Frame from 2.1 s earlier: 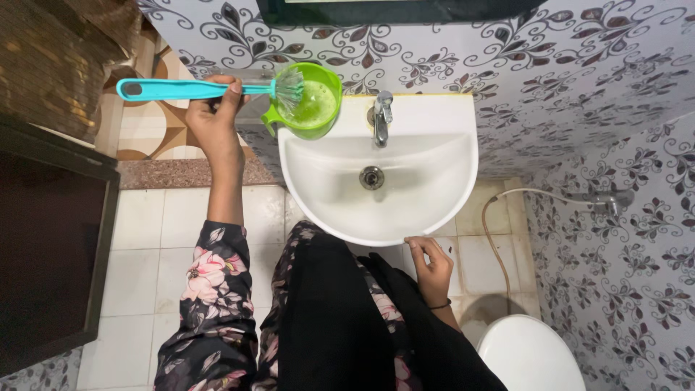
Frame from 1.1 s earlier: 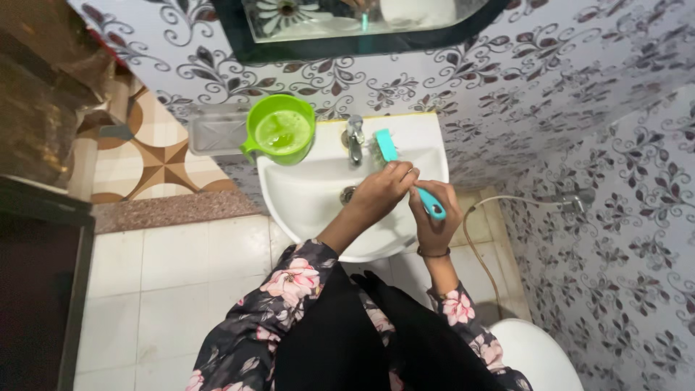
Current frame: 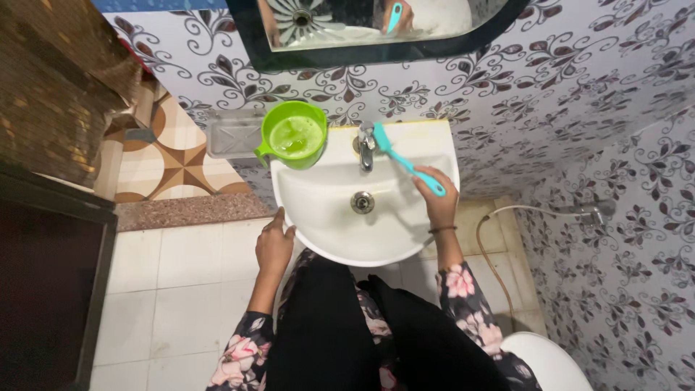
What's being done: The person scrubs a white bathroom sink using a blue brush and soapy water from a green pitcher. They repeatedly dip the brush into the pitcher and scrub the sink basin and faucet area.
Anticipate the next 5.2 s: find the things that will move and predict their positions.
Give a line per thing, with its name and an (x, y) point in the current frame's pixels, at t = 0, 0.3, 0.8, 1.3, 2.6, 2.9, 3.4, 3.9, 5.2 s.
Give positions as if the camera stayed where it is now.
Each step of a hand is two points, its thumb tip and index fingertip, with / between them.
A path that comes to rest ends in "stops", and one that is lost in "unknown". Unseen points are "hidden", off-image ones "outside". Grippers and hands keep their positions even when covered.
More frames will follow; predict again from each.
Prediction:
turquoise scrub brush: (407, 165) (428, 148) (404, 173) (440, 195) (297, 150) (310, 139) (368, 155) (348, 167) (341, 195)
left hand: (295, 230)/(280, 209) (301, 240)/(279, 209) (303, 239)/(281, 207) (301, 243)/(279, 209) (310, 237)/(281, 203) (305, 235)/(280, 203) (291, 224)/(276, 204) (304, 242)/(279, 205) (304, 243)/(276, 206)
right hand: (424, 185)/(429, 175) (431, 171)/(437, 159) (413, 193)/(417, 182) (424, 214)/(430, 206) (305, 162)/(305, 151) (322, 155)/(323, 140) (380, 174)/(383, 160) (350, 188)/(351, 176) (377, 215)/(361, 210)

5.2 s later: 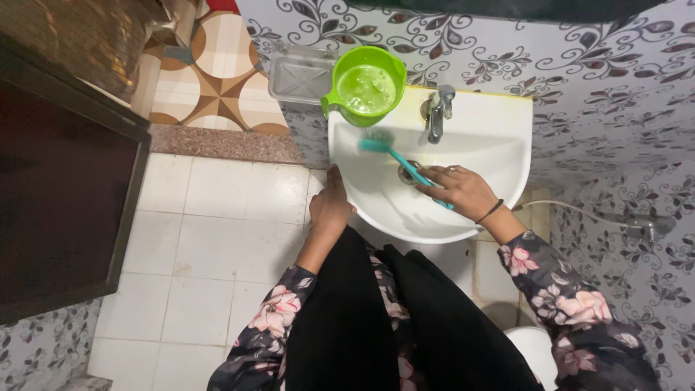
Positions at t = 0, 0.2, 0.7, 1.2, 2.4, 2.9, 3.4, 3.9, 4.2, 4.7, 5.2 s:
turquoise scrub brush: (408, 167) (428, 176) (395, 162) (421, 171) (472, 181) (394, 177) (380, 191) (387, 190) (408, 191) (461, 207) (446, 230)
right hand: (443, 196)/(426, 188) (445, 192)/(429, 185) (427, 193)/(411, 185) (447, 196)/(431, 189) (488, 203)/(476, 194) (404, 198)/(402, 187) (389, 213)/(390, 201) (405, 208)/(404, 197) (412, 209)/(413, 200) (448, 222)/(452, 211) (462, 246)/(463, 237)

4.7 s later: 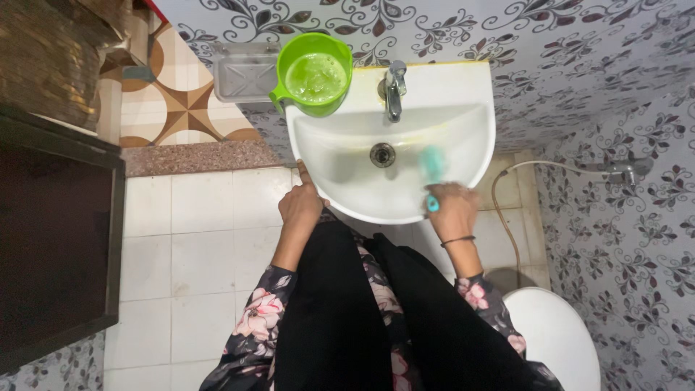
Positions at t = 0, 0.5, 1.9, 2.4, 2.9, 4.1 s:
turquoise scrub brush: (433, 182) (421, 209) (450, 210) (494, 170) (430, 205) (417, 189)
right hand: (422, 200)/(425, 188) (439, 222)/(439, 213) (478, 221)/(468, 209) (498, 195)/(498, 183) (457, 209)/(450, 199) (416, 199)/(417, 191)

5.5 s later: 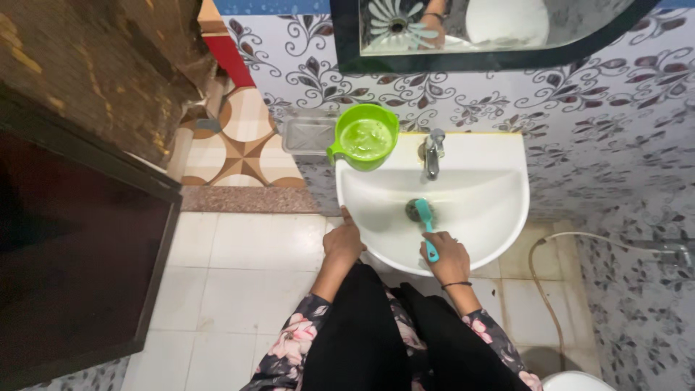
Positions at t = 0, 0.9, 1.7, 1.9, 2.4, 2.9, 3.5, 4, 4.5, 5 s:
turquoise scrub brush: (429, 230) (383, 206) (412, 236) (422, 250) (452, 254) (470, 263) (464, 221) (447, 214) (449, 218) (414, 222)
right hand: (418, 243)/(421, 234) (399, 215)/(392, 209) (404, 245)/(403, 238) (419, 260)/(418, 253) (442, 265)/(443, 256) (460, 282)/(457, 267) (440, 234)/(441, 222) (424, 228)/(425, 226) (428, 235)/(432, 226) (403, 235)/(405, 228)

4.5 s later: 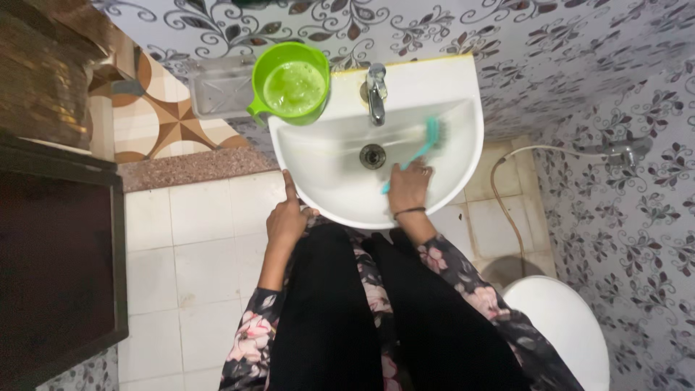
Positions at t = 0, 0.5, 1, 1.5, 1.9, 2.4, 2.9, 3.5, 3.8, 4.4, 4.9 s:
turquoise scrub brush: (415, 157) (377, 168) (389, 178) (451, 160) (452, 202) (461, 181) (413, 188) (390, 198) (353, 191) (399, 170) (345, 175)
right hand: (395, 179)/(398, 169) (368, 185)/(369, 175) (390, 205)/(388, 197) (437, 190)/(435, 178) (464, 206)/(459, 199) (447, 198)/(444, 190) (410, 201)/(409, 190) (390, 206)/(390, 195) (375, 194)/(363, 187) (374, 188)/(381, 181) (353, 184)/(350, 172)

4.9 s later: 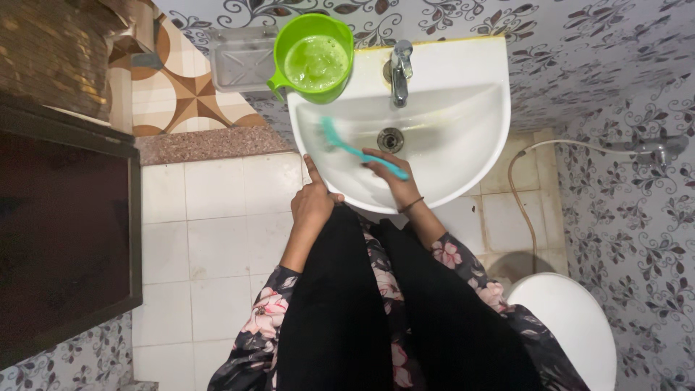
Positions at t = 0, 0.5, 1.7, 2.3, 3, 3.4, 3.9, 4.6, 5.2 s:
turquoise scrub brush: (363, 156) (359, 146) (451, 154) (481, 138) (443, 177) (434, 188) (475, 167) (456, 173) (419, 171)
right hand: (370, 167)/(368, 154) (371, 163)/(364, 151) (441, 176)/(441, 166) (467, 172)/(463, 161) (447, 196)/(440, 182) (445, 200)/(436, 187) (454, 186)/(452, 168) (446, 182)/(444, 172) (430, 192)/(425, 177)

